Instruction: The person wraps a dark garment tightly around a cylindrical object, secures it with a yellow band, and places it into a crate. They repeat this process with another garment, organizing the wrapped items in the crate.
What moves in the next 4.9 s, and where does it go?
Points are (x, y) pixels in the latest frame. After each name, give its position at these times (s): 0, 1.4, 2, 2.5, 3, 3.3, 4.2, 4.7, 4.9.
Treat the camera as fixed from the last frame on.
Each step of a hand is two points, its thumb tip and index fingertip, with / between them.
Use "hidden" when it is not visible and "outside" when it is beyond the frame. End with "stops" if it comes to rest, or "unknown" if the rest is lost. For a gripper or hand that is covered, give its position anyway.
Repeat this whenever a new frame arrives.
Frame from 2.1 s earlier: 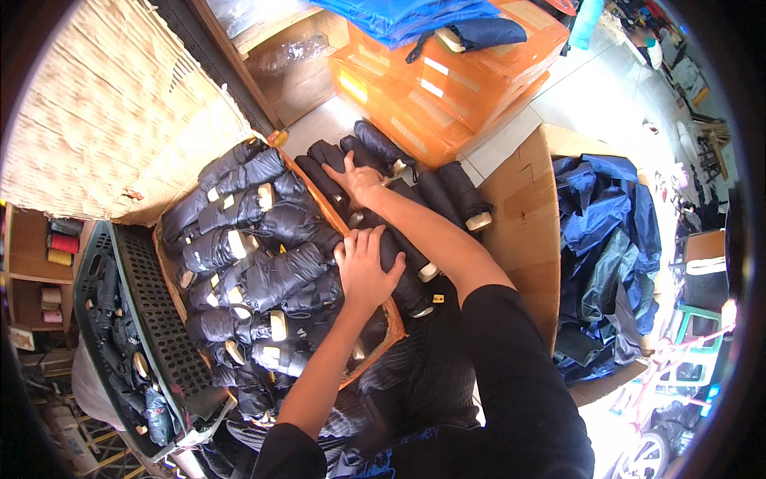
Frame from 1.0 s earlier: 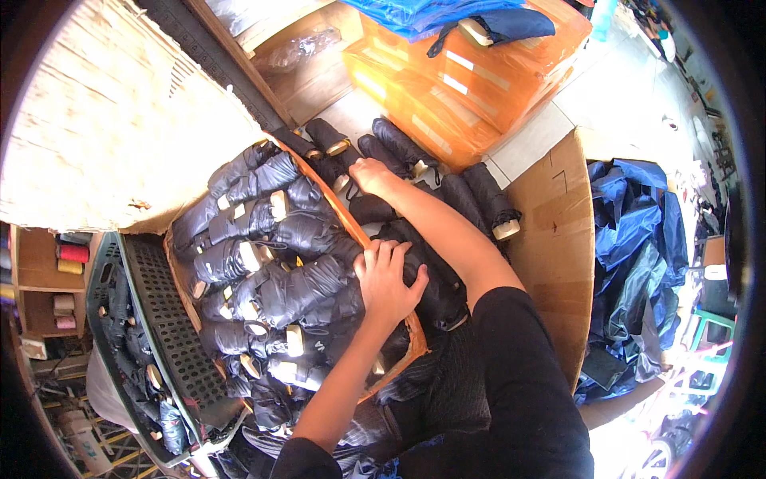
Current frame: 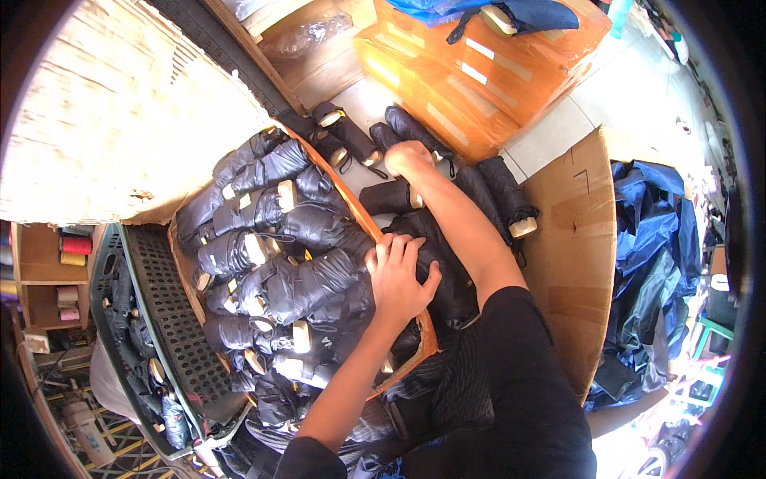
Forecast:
sleeved black umbrella: (387, 141) (375, 115) stops
sleeved black umbrella: (389, 196) (389, 196) (363, 185) (374, 198) stops
sleeved black umbrella: hidden hidden (455, 213) (449, 199) (393, 181) (403, 191) stops
sleeved black umbrella: hidden hidden hidden hidden (455, 210) (451, 206) (425, 177) stops
sleeved dark navy umbrella: (479, 201) (479, 201) (479, 201) (479, 201) (479, 201) (479, 201) (463, 195) (468, 200) (450, 187)
right hand: (399, 171)/(400, 168) (380, 176)/(377, 166) (373, 198)/(377, 173) (426, 197)/(443, 162) (374, 181)/(383, 159) (437, 207)/(450, 190) (454, 202)/(461, 187) (470, 204)/(479, 186) (447, 190)/(459, 166)

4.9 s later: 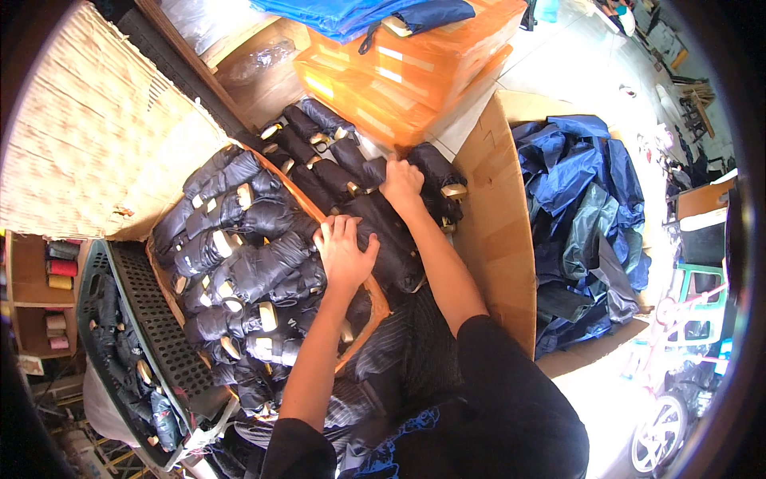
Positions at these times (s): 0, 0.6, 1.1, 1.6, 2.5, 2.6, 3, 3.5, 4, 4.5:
sleeved dark navy umbrella: (385, 176) (366, 142) (366, 142) (366, 142) (366, 142) (366, 142) (366, 142) hidden hidden hidden
sleeved black umbrella with gold handle: (437, 170) (431, 170) (358, 159) (336, 147) (336, 147) (336, 147) (336, 147) (336, 147) (336, 147) hidden
sleeved black umbrella: hidden (399, 202) (399, 202) (399, 202) (326, 174) (318, 180) stops
sleeved dark navy umbrella with gold handle: (397, 257) (397, 257) (397, 257) (397, 257) (390, 256) (389, 255) (386, 255) (357, 126) (343, 131) (343, 131)
sleeved black umbrella: hidden hidden hidden hidden hidden hidden (381, 220) (381, 220) (382, 223) (342, 170)
left hand: (369, 237)/(356, 223) (372, 236)/(359, 222) (373, 236)/(362, 221) (372, 236)/(361, 221) (370, 236)/(358, 222) (372, 236)/(360, 221) (364, 231)/(357, 215) (367, 229)/(351, 203) stops
right hand: (385, 181)/(393, 158) (420, 182)/(434, 164) (360, 173)/(366, 145) (381, 166)/(385, 152) (332, 187)/(338, 170) (330, 190)/(334, 176) (387, 276)/(401, 246) (353, 146)/(371, 124) (378, 239)/(399, 217) (350, 186)/(360, 177)

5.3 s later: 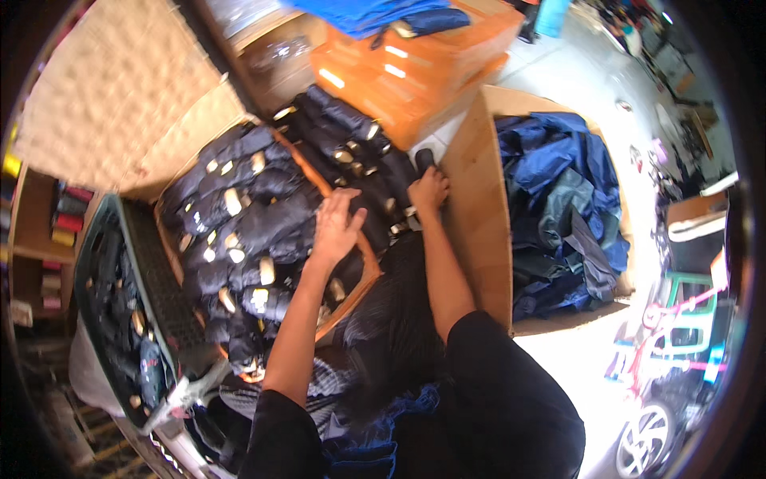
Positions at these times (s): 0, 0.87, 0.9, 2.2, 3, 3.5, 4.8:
folded black umbrella with white lettering and yellow tag: hidden (264, 323) (264, 323) (259, 325) (291, 386) (258, 375) (404, 359)
dark grey fabric umbrella sleeve: (589, 245) (589, 245) (589, 245) (567, 208) (326, 309) (349, 316) (298, 265)
left hand: (364, 212)/(358, 195) (277, 321)/(281, 283) (276, 320)/(281, 282) (252, 335)/(260, 306) (293, 407)/(296, 350) (257, 392)/(274, 354) (311, 310)/(311, 294)
right hand: (421, 181)/(432, 170) (361, 326)/(351, 317) (377, 332)/(367, 321) (580, 228)/(581, 220) (351, 316)/(332, 316) (382, 279)/(381, 280) (403, 331)/(369, 332)

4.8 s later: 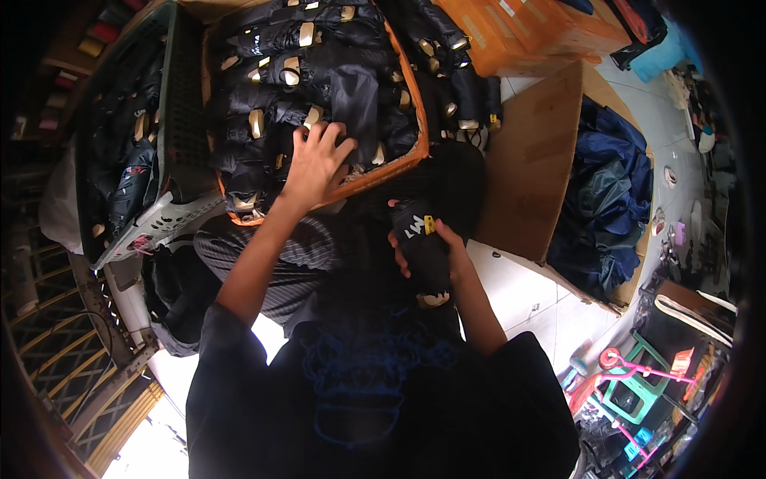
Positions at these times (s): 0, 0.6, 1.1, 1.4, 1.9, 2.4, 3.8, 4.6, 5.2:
folded black umbrella with white lettering and yellow tag: (423, 249) (410, 216) (417, 247) (409, 241) (387, 231) (384, 239) (376, 255) (399, 264) (416, 265)
dark grey fabric umbrella sleeve: (354, 110) (374, 139) (349, 176) (329, 188) (326, 187) (327, 185) (352, 181) (423, 196) (435, 202)
left hand: (342, 164)/(353, 145) (357, 164)/(359, 149) (364, 207)/(359, 191) (363, 223)/(364, 210) (357, 225)/(358, 210) (357, 239)/(355, 230) (355, 248)/(358, 244) (379, 247)/(384, 239) (400, 248)/(399, 233)
right hand: (437, 217)/(397, 207) (436, 188)/(378, 159) (430, 234)/(381, 206) (403, 232)/(387, 205) (377, 251)/(382, 206) (371, 251)/(391, 208) (372, 268)/(388, 231) (418, 239)/(411, 232) (427, 238)/(415, 223)

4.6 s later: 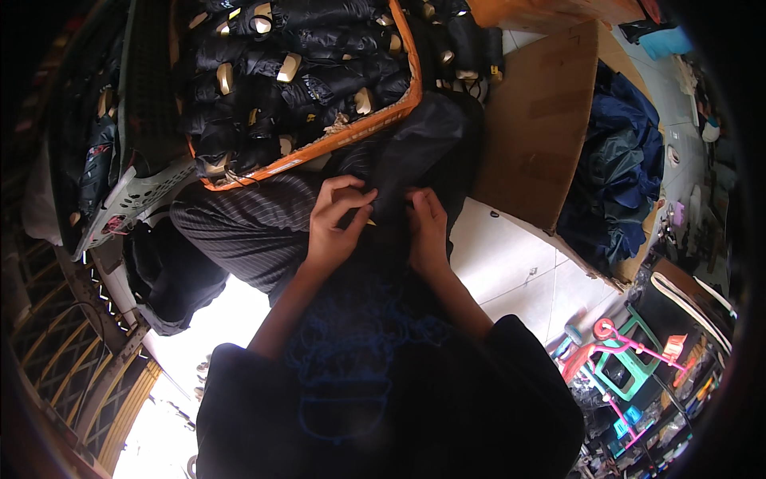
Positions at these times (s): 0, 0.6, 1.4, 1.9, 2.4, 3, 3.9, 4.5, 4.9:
folded black umbrella with white lettering and yellow tag: (389, 225) (408, 226) (416, 231) (414, 225) (383, 243) stops
dark grey fabric umbrella sleeve: (416, 150) (432, 154) (435, 155) (441, 143) (388, 154) (374, 156) (379, 160) (386, 161) (389, 158)
left hand: (366, 207)/(371, 198) (390, 208)/(388, 191) (400, 212)/(401, 206) (387, 205)/(391, 193) (363, 219)/(362, 213) (359, 228)/(358, 215) (362, 216)/(365, 209) (363, 221)/(367, 213) (367, 216)/(367, 213)
right hand: (411, 197)/(403, 189) (420, 197)/(407, 179) (426, 214)/(415, 195) (419, 206)/(408, 194) (384, 225)/(380, 210) (396, 209)/(376, 197) (382, 218)/(377, 207) (379, 220)/(383, 206) (382, 226)/(388, 208)

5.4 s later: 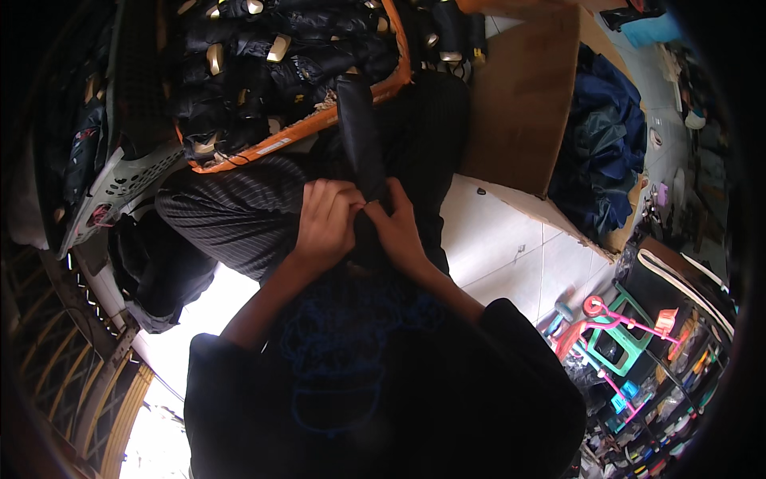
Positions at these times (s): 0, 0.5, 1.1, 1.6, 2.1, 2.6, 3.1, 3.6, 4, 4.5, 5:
folded black umbrella with white lettering and yellow tag: (370, 223) (368, 223) (355, 224) (347, 220) (350, 221) (338, 208) (331, 191) (304, 162) (298, 145) (277, 145) (272, 144)
dark grey fabric umbrella sleeve: (360, 138) (358, 138) (349, 145) (321, 161) (324, 167) (306, 156) (303, 152) (272, 129) (278, 123) (256, 127) (252, 130)
left hand: (358, 202)/(359, 199) (356, 201)/(357, 199) (324, 193)/(313, 168) (352, 192)/(356, 184) (357, 205)/(362, 194) (331, 185)/(345, 159) (347, 186)/(359, 171) (302, 150)/(324, 130) (323, 155)/(335, 138) (291, 155)/(309, 127) (298, 155)/(316, 135)
right hand: (366, 201)/(370, 190) (362, 208)/(368, 186) (354, 206)/(359, 181) (353, 223)/(351, 202) (353, 222)/(352, 209) (352, 213)/(347, 200) (346, 206)/(343, 180) (333, 198)/(336, 167) (328, 195)/(331, 166) (312, 199)/(317, 160) (313, 194)/(321, 150)

